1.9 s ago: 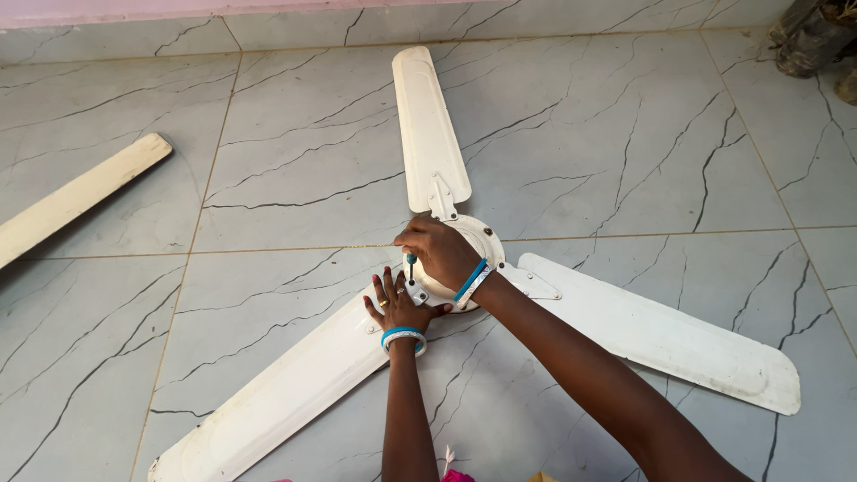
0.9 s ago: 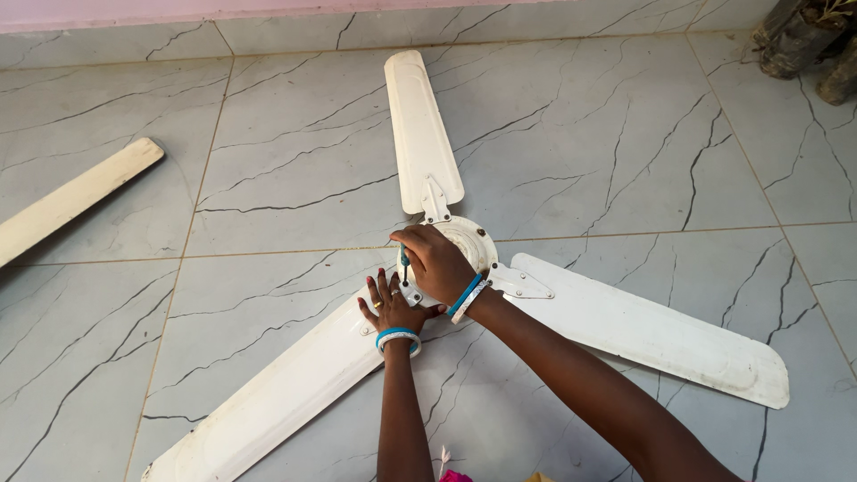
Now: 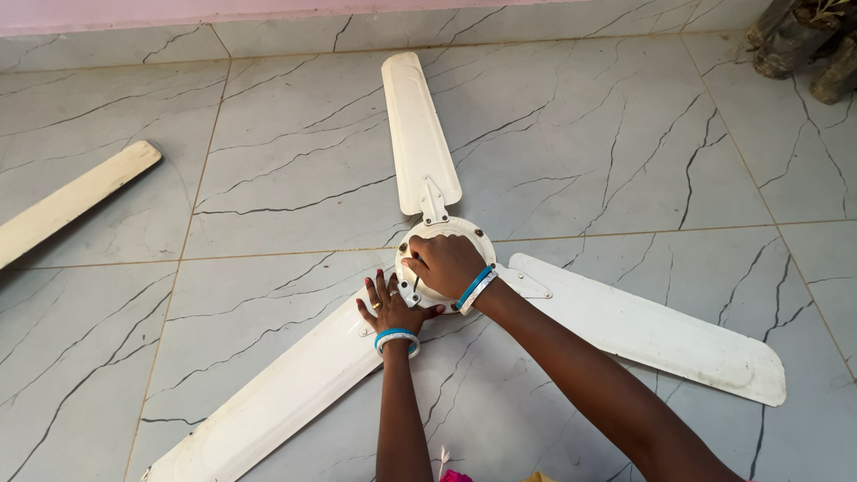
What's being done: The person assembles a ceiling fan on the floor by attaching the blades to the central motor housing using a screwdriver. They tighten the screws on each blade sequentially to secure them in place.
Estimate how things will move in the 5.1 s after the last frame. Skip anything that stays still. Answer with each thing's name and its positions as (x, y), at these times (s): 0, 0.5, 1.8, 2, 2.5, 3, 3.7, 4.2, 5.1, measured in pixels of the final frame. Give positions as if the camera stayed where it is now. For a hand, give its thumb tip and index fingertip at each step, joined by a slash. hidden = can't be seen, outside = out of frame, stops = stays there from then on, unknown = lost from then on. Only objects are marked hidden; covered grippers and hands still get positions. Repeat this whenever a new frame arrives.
blue-handled screwdriver: (416, 278) (416, 284) (416, 290) (417, 288) hidden hidden (487, 278) (491, 265) (493, 263)
right hand: (403, 263)/(417, 260) (402, 267)/(415, 262) (407, 276)/(411, 257) (407, 271)/(420, 259) (466, 249)/(480, 244) (479, 248)/(492, 245) (487, 251)/(483, 246) (481, 236)/(496, 234) (497, 236)/(491, 235)

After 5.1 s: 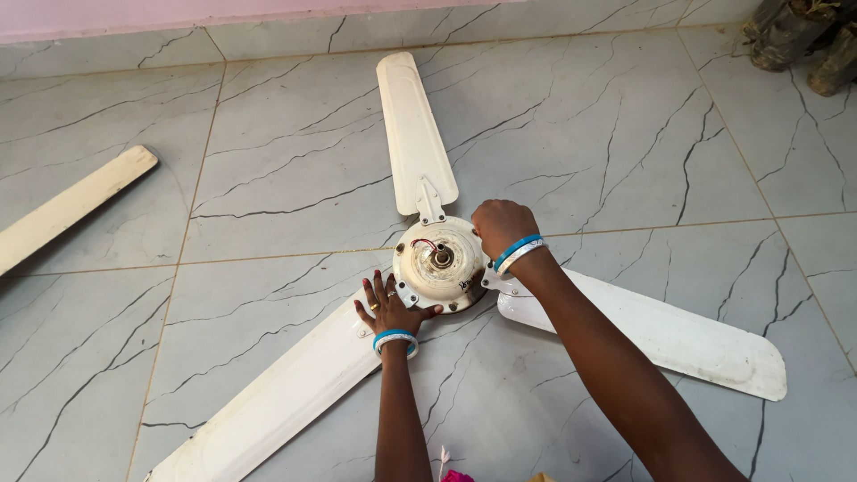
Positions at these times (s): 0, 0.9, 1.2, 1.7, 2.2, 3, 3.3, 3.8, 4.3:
blue-handled screwdriver: (489, 260) (490, 253) (491, 254) (491, 257) (490, 259) (491, 256) (481, 234) (482, 222) (481, 222)
right hand: (492, 232)/(486, 232) (485, 229)/(499, 227) (486, 229)/(499, 226) (497, 230)/(495, 227) (493, 228)/(489, 224) (489, 223)/(490, 216) (485, 214)/(486, 213) (492, 214)/(487, 207) (491, 210)/(492, 204)

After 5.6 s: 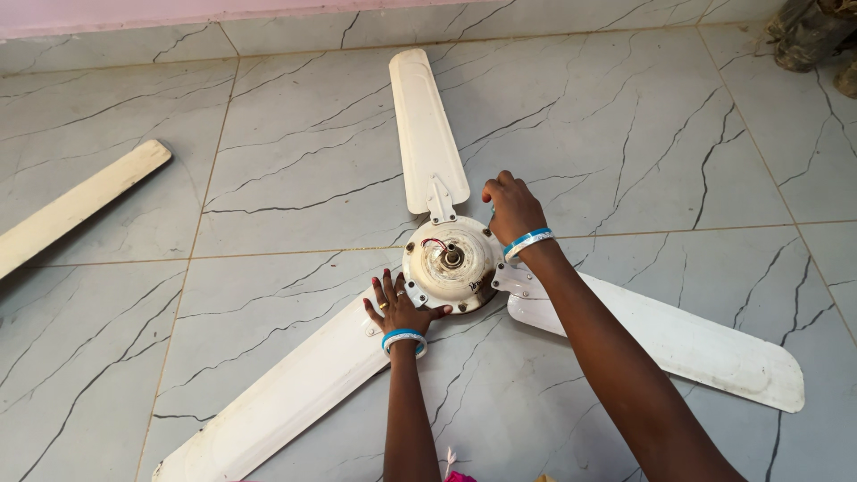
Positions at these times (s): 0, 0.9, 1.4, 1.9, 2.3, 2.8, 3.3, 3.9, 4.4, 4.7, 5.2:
blue-handled screwdriver: (491, 220) (473, 200) (473, 200) (474, 200) (467, 203) (469, 202) (465, 205) (458, 207) (451, 211) (455, 208) (447, 212)
right hand: (502, 212)/(488, 200) (480, 193)/(481, 188) (476, 193)/(483, 190) (491, 204)/(476, 192) (486, 210)/(468, 196) (483, 205)/(470, 194) (476, 208)/(469, 198) (461, 200)/(469, 195) (452, 204)/(459, 199) (464, 207)/(459, 201) (467, 215)/(452, 209)

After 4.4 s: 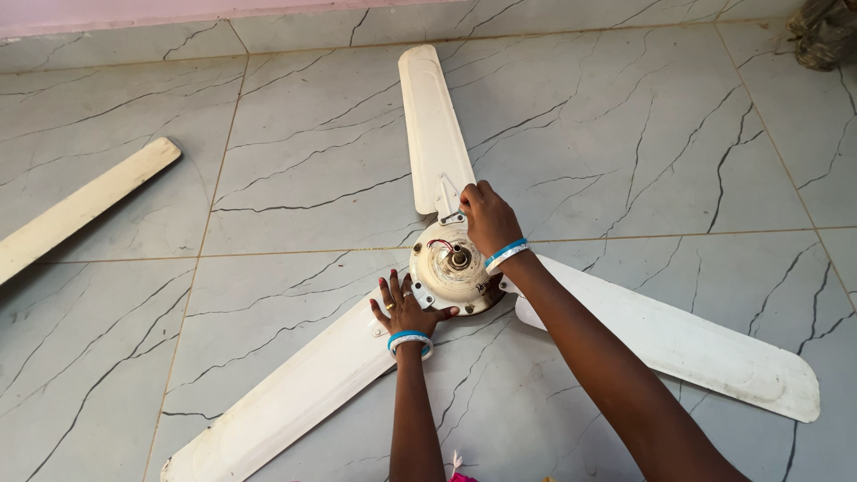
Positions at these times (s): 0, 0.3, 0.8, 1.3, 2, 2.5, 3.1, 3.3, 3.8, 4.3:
blue-handled screwdriver: (458, 213) (462, 210) (454, 214) (459, 211) (458, 215) (462, 207) (423, 257) (420, 257) (419, 260) (420, 264)
right hand: (459, 206)/(466, 201) (471, 209)/(466, 204) (475, 217)/(459, 211) (463, 212)/(462, 200) (463, 212)/(476, 205) (455, 212)/(461, 201) (415, 250)/(421, 237) (413, 254)/(420, 242) stops

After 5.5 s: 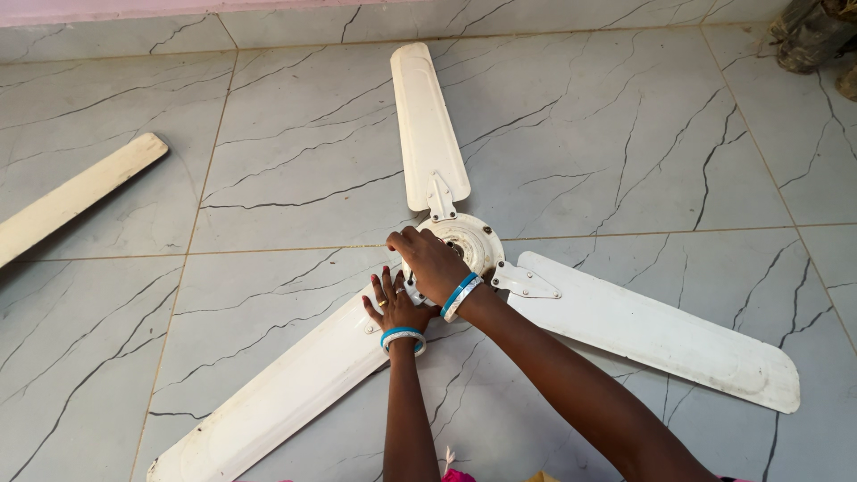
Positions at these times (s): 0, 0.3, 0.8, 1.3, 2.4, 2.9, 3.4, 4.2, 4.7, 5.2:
blue-handled screwdriver: (411, 273) (412, 269) (410, 267) (414, 271) (423, 284) (420, 292) (420, 292) (431, 271) (440, 272) (440, 274)
right hand: (416, 267)/(395, 247) (401, 261)/(411, 242) (407, 263)/(406, 243) (416, 267)/(410, 245) (413, 262)/(420, 249) (413, 270)/(409, 259) (414, 272)/(418, 254) (422, 262)/(432, 251) (440, 271)/(449, 262) (438, 272)/(447, 262)

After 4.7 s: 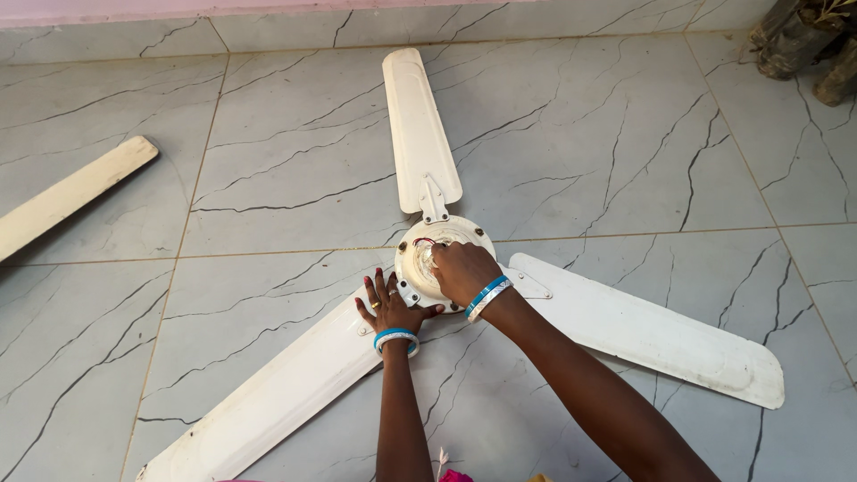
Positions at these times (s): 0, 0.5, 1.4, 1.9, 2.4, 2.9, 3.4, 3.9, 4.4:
blue-handled screwdriver: (435, 272) (435, 274) (489, 275) stops
right hand: (434, 270)/(443, 261) (433, 271)/(441, 262) (494, 251)/(492, 244) (493, 247)/(499, 243) (496, 252)/(489, 246) (492, 249)/(483, 248) (479, 242)/(496, 240) (485, 246)/(486, 236) (492, 246)/(492, 245)

